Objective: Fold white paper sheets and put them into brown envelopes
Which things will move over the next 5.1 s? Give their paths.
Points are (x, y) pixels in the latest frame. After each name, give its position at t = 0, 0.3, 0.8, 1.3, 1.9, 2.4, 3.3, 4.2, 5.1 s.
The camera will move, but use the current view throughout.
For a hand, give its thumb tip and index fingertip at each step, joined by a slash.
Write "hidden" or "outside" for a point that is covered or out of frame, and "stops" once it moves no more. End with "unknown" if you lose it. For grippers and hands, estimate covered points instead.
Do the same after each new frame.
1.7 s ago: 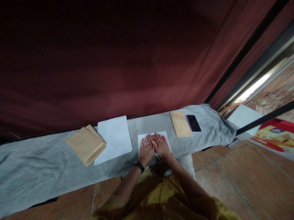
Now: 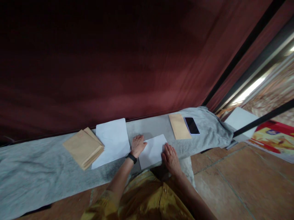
folded white paper sheet: (153, 151) (152, 154) (149, 145) (151, 147) (152, 149) (154, 139) (152, 146) (154, 147) (155, 148)
left hand: (145, 143)/(145, 140) (144, 148)/(144, 147) (142, 148)/(141, 148) (142, 151)/(141, 150) (145, 149)/(145, 146) (145, 143)/(145, 142) (144, 150)/(144, 153) (145, 153)/(145, 154) (146, 153)/(149, 147)
right hand: (164, 155)/(164, 146) (164, 154)/(164, 145) (167, 156)/(163, 145) (166, 155)/(159, 148) (166, 149)/(164, 144) (167, 142)/(165, 139) (165, 154)/(161, 153) (165, 153)/(166, 145) (166, 153)/(165, 145)

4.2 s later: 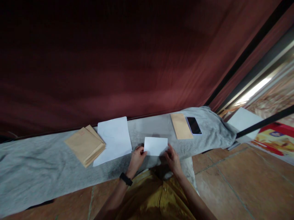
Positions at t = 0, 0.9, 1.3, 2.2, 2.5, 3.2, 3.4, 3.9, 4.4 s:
left hand: (146, 152)/(146, 153) (147, 152)/(150, 146) (160, 155)/(163, 146) (153, 151)/(152, 142) (151, 151)/(148, 141) (163, 153)/(163, 144) (162, 152)/(160, 143) (153, 150)/(150, 140) (151, 151)/(150, 141)
right hand: (167, 153)/(167, 144) (168, 152)/(167, 144) (167, 152)/(166, 145) (158, 151)/(160, 142) (162, 151)/(164, 142) (165, 152)/(164, 142) (164, 152)/(165, 142) (163, 151)/(165, 142) (154, 151)/(154, 142)

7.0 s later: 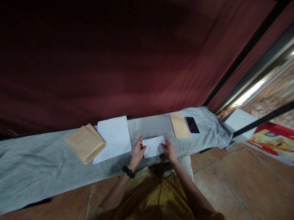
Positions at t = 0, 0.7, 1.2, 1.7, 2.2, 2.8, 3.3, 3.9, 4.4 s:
left hand: (146, 146)/(143, 137) (157, 151)/(158, 143) (157, 154)/(159, 143) (158, 153)/(158, 143) (151, 150)/(147, 141) (165, 149)/(162, 140) (153, 148)/(151, 139) stops
right hand: (162, 144)/(162, 143) (164, 145)/(163, 140) (155, 147)/(154, 140) (159, 151)/(159, 142) (159, 151)/(161, 142) (162, 153)/(160, 142) (160, 151)/(161, 142) (150, 148)/(151, 140) (156, 149)/(159, 139)

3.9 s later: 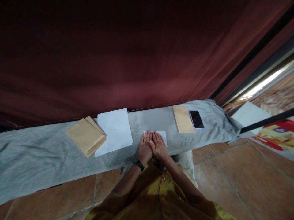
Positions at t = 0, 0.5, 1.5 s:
left hand: (152, 144)/(152, 134) (153, 143)/(150, 133) (160, 145)/(158, 136)
right hand: (151, 143)/(152, 134) (158, 143)/(161, 134) (164, 144)/(164, 135)

